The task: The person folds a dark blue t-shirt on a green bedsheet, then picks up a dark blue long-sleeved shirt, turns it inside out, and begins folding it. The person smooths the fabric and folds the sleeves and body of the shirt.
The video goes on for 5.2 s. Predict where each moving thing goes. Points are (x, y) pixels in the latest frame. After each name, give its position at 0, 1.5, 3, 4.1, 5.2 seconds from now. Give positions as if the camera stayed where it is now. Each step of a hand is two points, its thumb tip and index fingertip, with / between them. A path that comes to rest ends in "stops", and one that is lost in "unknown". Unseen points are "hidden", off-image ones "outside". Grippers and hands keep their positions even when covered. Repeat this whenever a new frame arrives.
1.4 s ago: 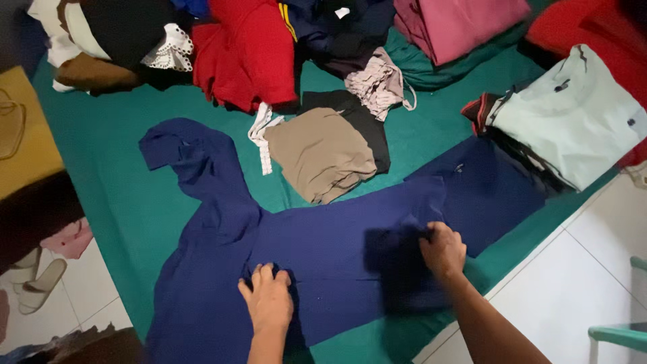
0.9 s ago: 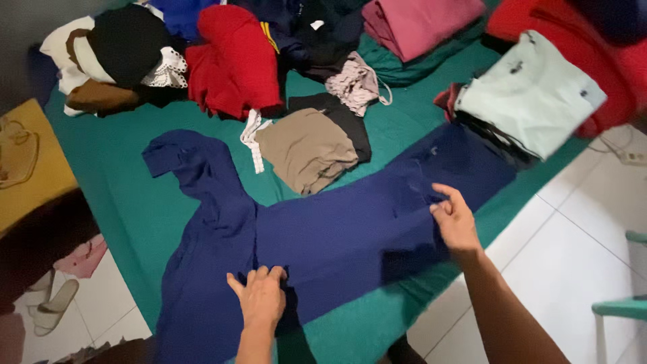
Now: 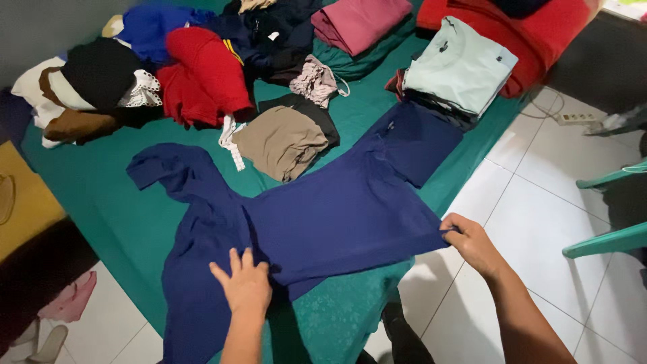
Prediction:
dark blue long-sleeved shirt: (283, 233) (287, 220) (293, 236) (314, 244) (304, 232)
left hand: (261, 278)/(264, 267) (276, 228)/(265, 216) (242, 344)/(255, 349) outside (259, 306)/(251, 298)
right hand: (448, 236)/(445, 238) (407, 206)/(418, 201) (401, 215)/(404, 225) (426, 212)/(440, 208) (254, 226)/(253, 224)

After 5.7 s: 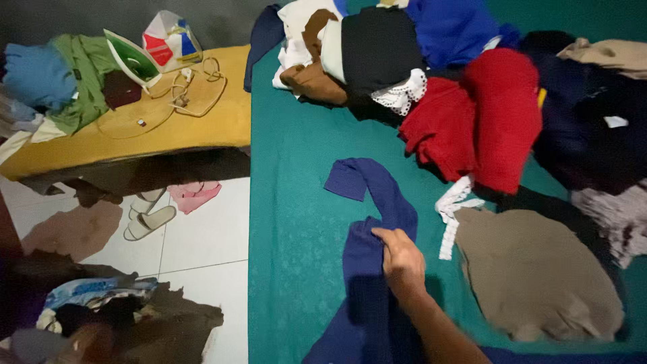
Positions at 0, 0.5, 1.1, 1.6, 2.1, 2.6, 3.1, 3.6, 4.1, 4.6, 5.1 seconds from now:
dark blue long-sleeved shirt: (389, 339) (379, 330) outside outside outside outside outside outside outside outside outside
right hand: (385, 242)/(377, 232) (383, 231)/(382, 221) outside outside outside outside outside outside outside outside outside

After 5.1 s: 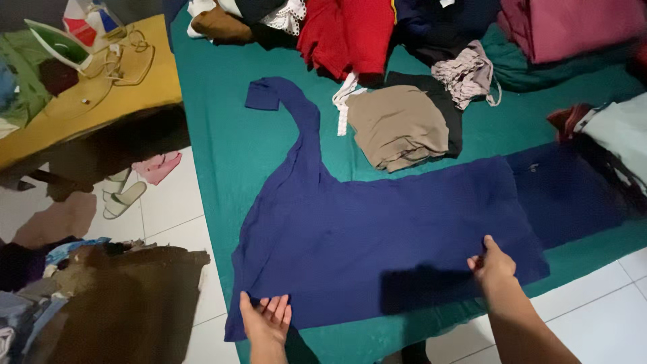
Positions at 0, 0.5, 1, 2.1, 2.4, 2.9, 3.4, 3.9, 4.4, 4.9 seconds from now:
dark blue long-sleeved shirt: (369, 241) (374, 240) (381, 238) (383, 235) (383, 237) (367, 241) (370, 244) (369, 240) (356, 251) (388, 244)
left hand: (245, 296)/(266, 302) (253, 314)/(262, 315) (250, 323)/(259, 324) (239, 333)/(226, 333) (242, 328)/(239, 321) (247, 321)/(240, 311) (326, 274)/(316, 270) (314, 281)/(311, 278) (248, 290)/(238, 308) (238, 333)/(250, 345)
right hand: (488, 235)/(484, 244) (514, 256)/(507, 258) (529, 265)/(521, 263) (495, 279)/(507, 289) (500, 279)/(508, 287) (509, 275)/(522, 284) (413, 240)/(414, 238) (353, 241)/(354, 241) (406, 260)/(404, 251) (334, 349)/(322, 313)

